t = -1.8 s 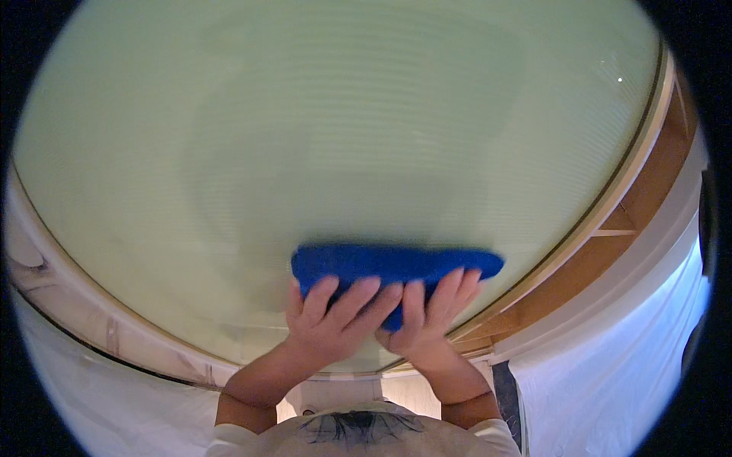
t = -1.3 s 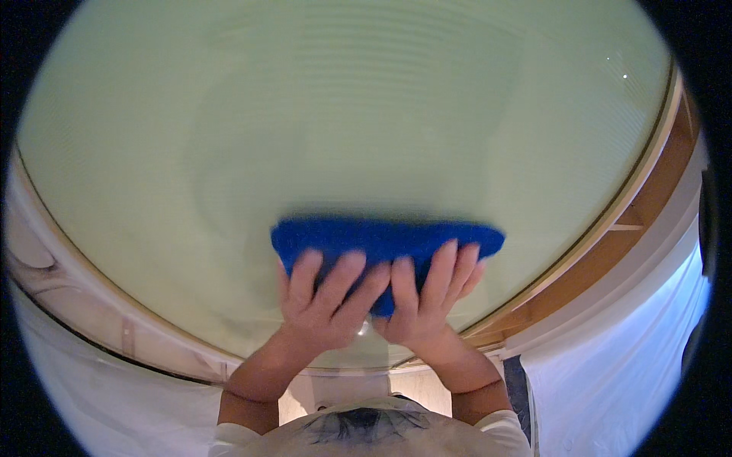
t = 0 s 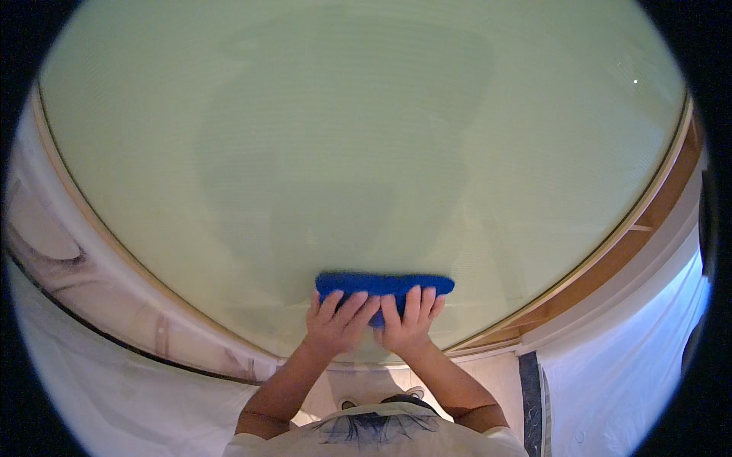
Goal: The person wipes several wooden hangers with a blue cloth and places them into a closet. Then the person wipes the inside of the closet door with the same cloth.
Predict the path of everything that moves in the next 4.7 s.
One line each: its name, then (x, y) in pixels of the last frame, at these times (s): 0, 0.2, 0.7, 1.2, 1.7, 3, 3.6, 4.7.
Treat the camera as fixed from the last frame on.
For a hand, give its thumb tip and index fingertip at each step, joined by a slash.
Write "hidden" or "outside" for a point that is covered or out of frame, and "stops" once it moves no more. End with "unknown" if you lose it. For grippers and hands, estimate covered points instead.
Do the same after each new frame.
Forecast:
blue cloth: (383, 287) (399, 212) (310, 279) (321, 245) (263, 171) (185, 167) (145, 161) (187, 249)
left hand: (365, 313)/(375, 301) (381, 265)/(391, 236) (305, 319)/(297, 293) (325, 282)/(306, 252) (253, 226)/(243, 182) (177, 215)/(170, 174) (142, 203)/(135, 166) (191, 267)/(176, 252)
right hand: (382, 312)/(381, 294) (397, 264)/(400, 225) (315, 320)/(312, 299) (335, 291)/(323, 267) (260, 231)/(255, 192) (190, 225)/(185, 188) (155, 213)/(144, 181) (196, 278)/(182, 264)

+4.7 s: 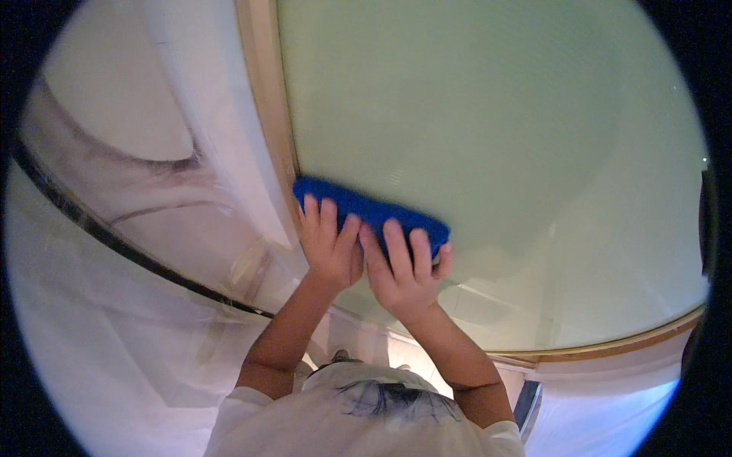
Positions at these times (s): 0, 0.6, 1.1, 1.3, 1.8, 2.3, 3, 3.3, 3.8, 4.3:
blue cloth: (372, 215) (440, 211) (451, 274) (506, 244) (486, 295) (534, 310) (561, 323) (582, 324) (569, 337) (606, 333)
left hand: (361, 231)/(354, 213) (428, 241)/(431, 214) (434, 289)/(439, 281) (487, 272)/(498, 254) (464, 306)/(472, 301) (516, 322)/(527, 315) (538, 337)/(553, 326) (560, 342)/(575, 329) (549, 350)/(562, 344) (587, 349)/(601, 340)
right hand: (377, 253)/(367, 233) (432, 253)/(435, 229) (448, 301)/(451, 291) (490, 281)/(495, 266) (479, 321)/(486, 309) (527, 324)/(531, 322) (553, 339)/(559, 330) (576, 342)/(583, 329) (563, 349)/(570, 340) (596, 347)/(607, 336)

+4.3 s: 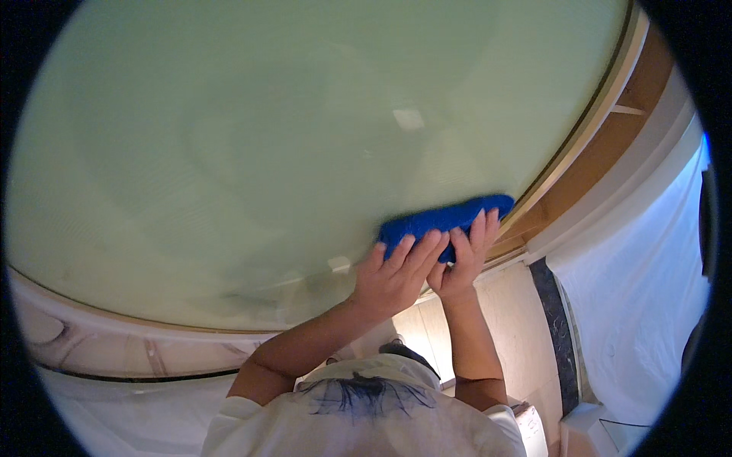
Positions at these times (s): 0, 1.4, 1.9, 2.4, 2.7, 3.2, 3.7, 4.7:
blue cloth: (444, 222) (473, 227) (455, 238) (407, 271) (371, 249) (329, 291) (287, 289) (233, 303)
left hand: (426, 263)/(439, 237) (459, 262)/(469, 239) (436, 273)/(445, 253) (388, 295)/(397, 281) (357, 283)/(363, 265) (315, 311)/(321, 300) (282, 308)/(280, 298) (237, 325)/(232, 316)
right hand: (441, 250)/(447, 226) (470, 241)/(481, 228) (449, 254)/(462, 240) (401, 288)/(404, 276) (372, 278)/(367, 260) (332, 306)/(323, 300) (287, 309)/(280, 296) (240, 329)/(228, 317)

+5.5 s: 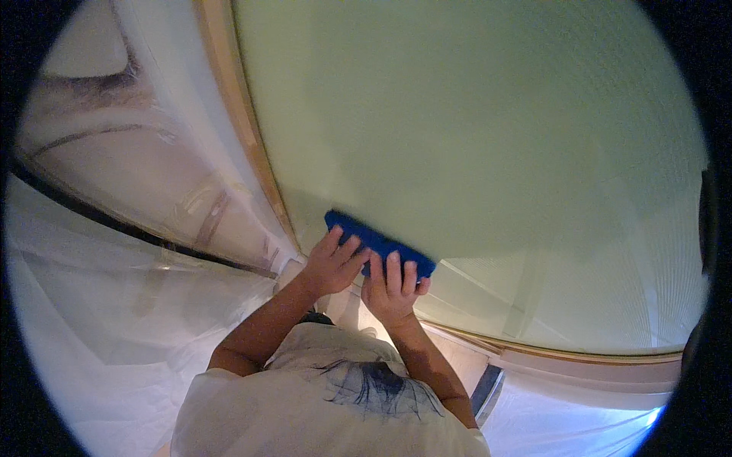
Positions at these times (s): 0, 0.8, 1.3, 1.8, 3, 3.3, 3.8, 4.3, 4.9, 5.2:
blue cloth: (380, 246) (350, 176) (330, 227) (335, 215) (335, 251) (368, 244) (379, 268) (429, 275) (499, 299) (468, 309)
left hand: (358, 260)/(365, 251) (337, 197)/(331, 172) (319, 242)/(316, 228) (330, 231)/(320, 212) (323, 263)/(325, 250) (352, 258)/(357, 244) (368, 279)/(374, 270) (412, 286)/(422, 277) (475, 314)/(489, 303) (446, 320)/(463, 312)
right hand: (372, 273)/(373, 256) (347, 220)/(341, 194) (334, 255)/(327, 240) (332, 247)/(326, 228) (339, 275)/(334, 259) (366, 268)/(363, 250) (384, 289)/(381, 276) (425, 300)/(432, 286) (487, 320)/(498, 308) (458, 324)/(471, 314)

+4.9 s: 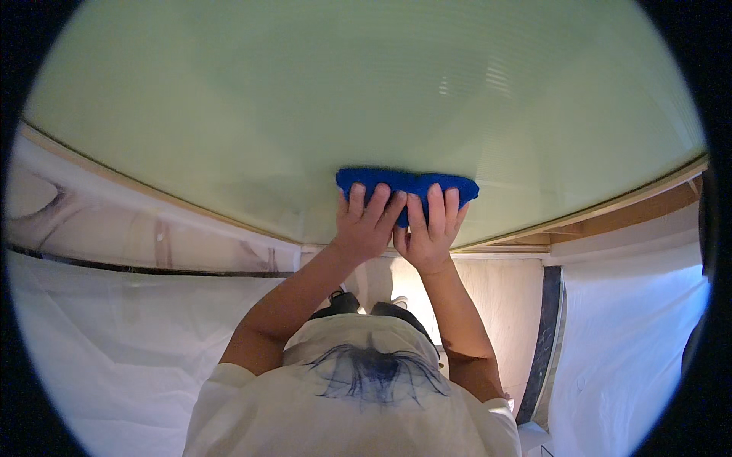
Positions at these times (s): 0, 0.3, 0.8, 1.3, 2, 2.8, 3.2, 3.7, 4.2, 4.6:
blue cloth: (406, 186) (412, 216) (473, 199) (488, 218) (501, 229) (483, 232) (480, 225) (435, 220) (400, 228) (380, 204)
left hand: (392, 217)/(395, 196) (396, 239)/(407, 223) (452, 227)/(468, 209) (461, 242)/(482, 228) (479, 247)/(498, 236) (461, 249)/(476, 239) (456, 243)/(471, 230) (411, 239)/(424, 226) (380, 248)/(390, 234) (372, 231)/(372, 214)
right hand: (403, 218)/(401, 197) (412, 238)/(414, 221) (466, 222)/(476, 208) (474, 240)/(490, 224) (483, 245)/(509, 232) (468, 247)/(490, 234) (468, 242)/(480, 228) (433, 241)/(435, 225) (405, 249)/(401, 233) (383, 233)/(374, 214)

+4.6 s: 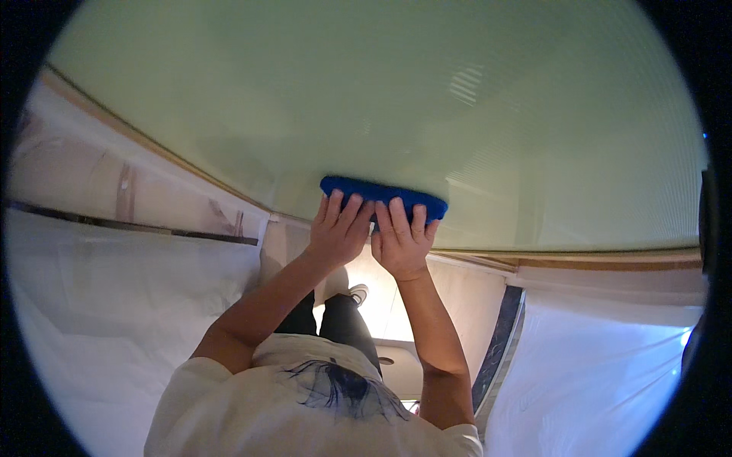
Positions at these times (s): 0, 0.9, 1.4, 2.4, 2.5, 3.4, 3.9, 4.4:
blue cloth: (383, 195) (299, 169) (253, 166) (234, 164) (233, 163) (260, 179) (273, 174) (320, 207)
left hand: (365, 221)/(371, 204) (291, 201)/(288, 178) (260, 197)/(246, 174) (259, 191)/(235, 175) (258, 190)/(233, 174) (276, 202)/(256, 185) (286, 204)/(266, 183) (318, 231)/(317, 216)
right hand: (380, 228)/(377, 205) (290, 202)/(285, 176) (246, 197)/(236, 174) (229, 196)/(212, 180) (225, 197)/(210, 180) (262, 202)/(250, 191) (277, 199)/(265, 188) (337, 225)/(327, 215)

